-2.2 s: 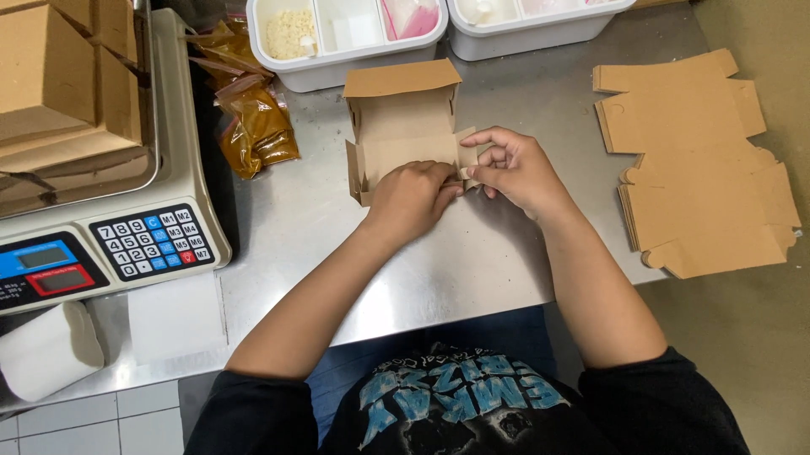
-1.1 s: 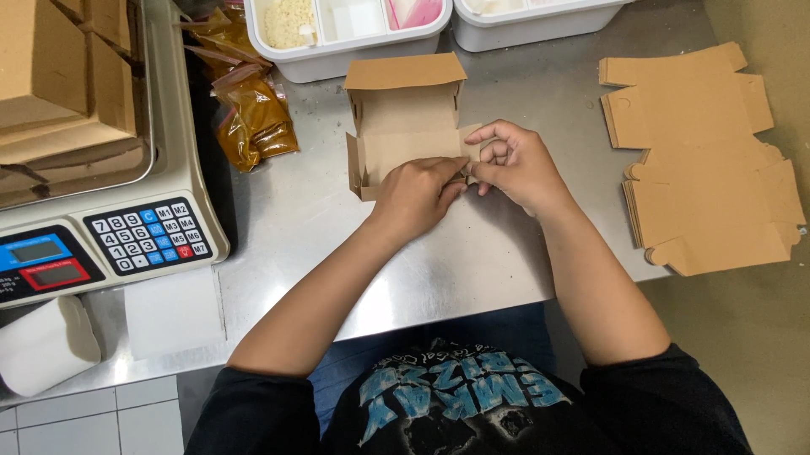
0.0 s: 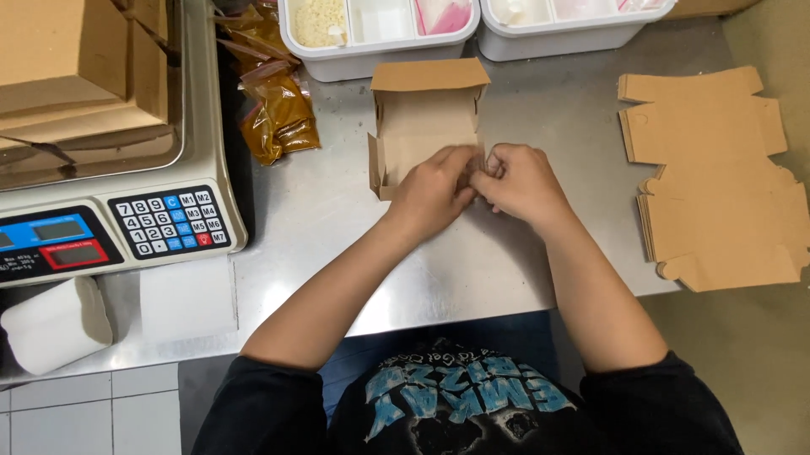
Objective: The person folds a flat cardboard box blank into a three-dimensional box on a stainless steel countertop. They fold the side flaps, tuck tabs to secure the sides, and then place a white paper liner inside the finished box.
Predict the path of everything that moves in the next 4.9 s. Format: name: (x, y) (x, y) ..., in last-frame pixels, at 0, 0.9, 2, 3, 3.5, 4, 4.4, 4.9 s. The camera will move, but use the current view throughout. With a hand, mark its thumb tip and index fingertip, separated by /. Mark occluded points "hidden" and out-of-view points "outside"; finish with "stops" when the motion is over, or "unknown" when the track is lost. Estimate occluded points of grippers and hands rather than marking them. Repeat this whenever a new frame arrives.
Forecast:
brown cardboard box: (428, 129) (431, 126) (430, 125) (434, 126) (435, 125) (438, 124) stops
left hand: (470, 192)/(476, 155) (370, 178)/(370, 190) (372, 174)/(366, 181) (372, 174)/(377, 182) (378, 169)/(379, 180) (373, 167)/(375, 176) (379, 167)/(381, 177) (390, 176)/(388, 187)
right hand: (479, 178)/(485, 183) (395, 190)/(383, 165) (393, 190)/(386, 167) (395, 194)/(385, 167) (396, 190)/(384, 164) (395, 186)/(385, 166) (387, 184)/(385, 155) (410, 173)/(394, 154)

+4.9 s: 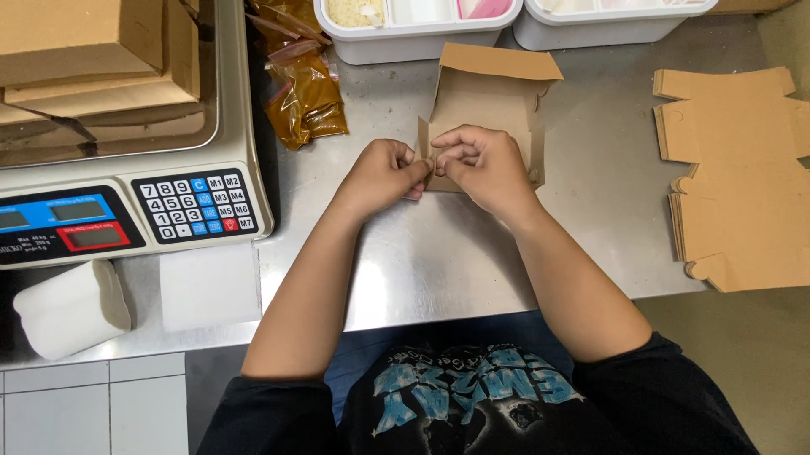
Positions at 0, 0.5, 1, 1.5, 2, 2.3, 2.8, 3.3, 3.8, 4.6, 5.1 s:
brown cardboard box: (487, 116) (486, 117) (489, 114) (471, 102) (435, 131) (449, 191) (470, 192) (467, 180) (465, 163) (466, 135) (471, 156)
left hand: (427, 167)/(424, 178) (427, 169)/(422, 181) (421, 162)/(422, 169) (421, 168)/(439, 177) (323, 116)/(341, 101) (382, 118)/(388, 79) (420, 131)/(415, 141) (410, 138)/(409, 131) (406, 119)/(403, 119) (446, 161)/(404, 88) (449, 178)/(454, 132)
right hand: (449, 165)/(434, 145) (443, 170)/(431, 149) (443, 170)/(430, 148) (435, 174)/(435, 148) (470, 198)/(456, 194) (522, 199)/(516, 197) (532, 156)/(519, 158) (518, 149)/(523, 155) (519, 120)/(522, 131) (523, 103)/(520, 112) (483, 163)/(487, 139)

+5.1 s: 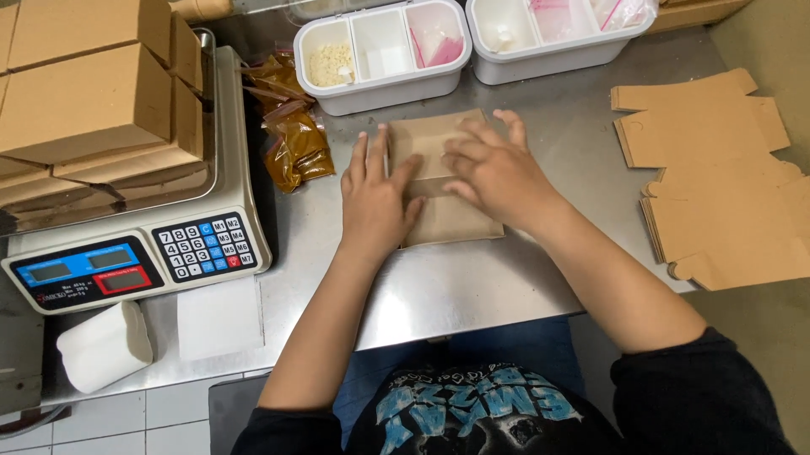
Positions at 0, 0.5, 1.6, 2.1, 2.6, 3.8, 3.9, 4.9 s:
brown cardboard box: (440, 181) (447, 191) (433, 195) (450, 171) (450, 171) (450, 171) (450, 171) (455, 193)
white paper liner: (220, 318) (220, 318) (220, 318) (228, 276) (237, 294) (459, 199) (475, 200) (464, 232)
left hand: (419, 202)/(418, 162) (430, 194)/(429, 187) (401, 229)/(396, 205) (194, 294)/(157, 282) (188, 304)/(170, 298) (403, 205)/(399, 194) (437, 206)/(422, 182) (419, 237)/(424, 243)
right hand: (447, 185)/(450, 165) (441, 185)/(442, 182) (443, 196)/(436, 176) (330, 286)/(322, 253) (250, 318)/(243, 293) (483, 185)/(495, 149) (492, 184)/(511, 150) (500, 219)/(492, 213)

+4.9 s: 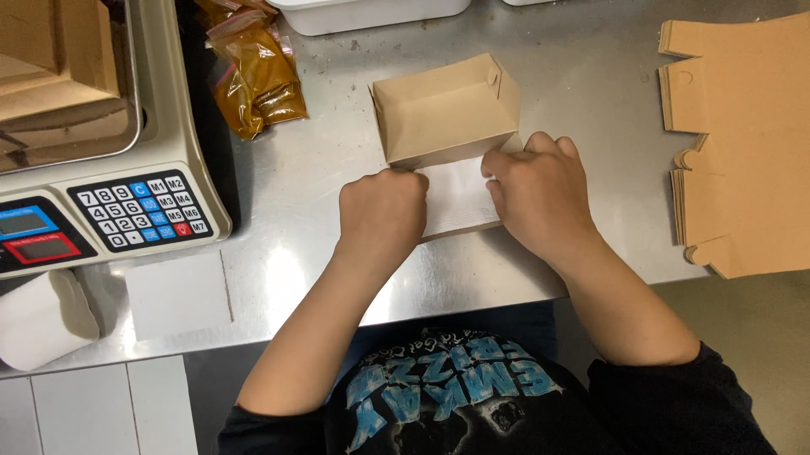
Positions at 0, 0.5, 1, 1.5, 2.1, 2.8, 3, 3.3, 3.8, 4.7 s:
left hand: (403, 203)/(408, 212) (425, 223)/(401, 204) (427, 230)/(403, 199) (418, 232)/(406, 207) (411, 202)/(416, 206) (410, 215)/(397, 208) (437, 212)/(407, 193) (398, 166)/(335, 125) (393, 174)/(373, 131) (258, 100)/(242, 83)
right hand: (501, 188)/(493, 180) (504, 185)/(500, 193) (502, 190)/(497, 192) (503, 189)/(494, 185) (461, 216)/(440, 191) (506, 206)/(495, 188) (515, 157)/(528, 136) (495, 137)/(525, 95) (480, 152)/(512, 104) (452, 96)/(463, 54)

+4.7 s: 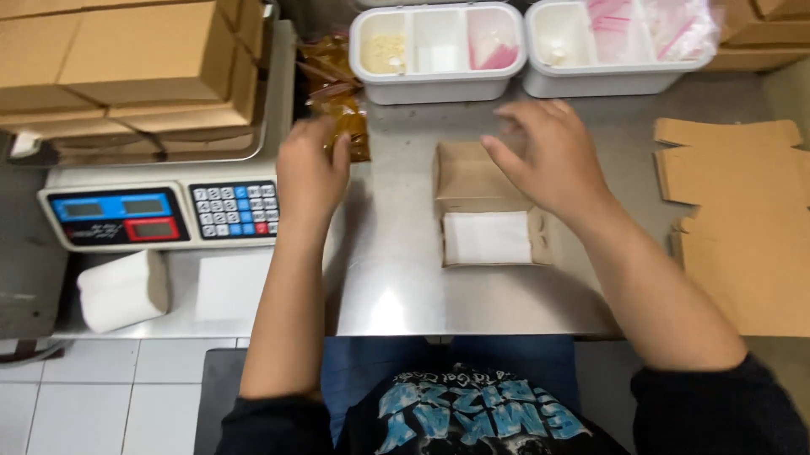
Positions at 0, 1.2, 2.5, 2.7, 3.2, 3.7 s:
small bag of amber sauce: (344, 124) (351, 120) (317, 143) (322, 143) (394, 160) (487, 247)
left hand: (343, 136)/(334, 124) (326, 93)/(335, 94) (337, 185)/(331, 183) (327, 179)/(322, 165) (369, 158)/(377, 162) (465, 240)/(458, 241)
right hand: (487, 143)/(498, 115) (365, 120)/(364, 110) (332, 122)/(324, 123) (322, 117)/(316, 123) (417, 122)/(419, 123) (493, 216)/(494, 218)

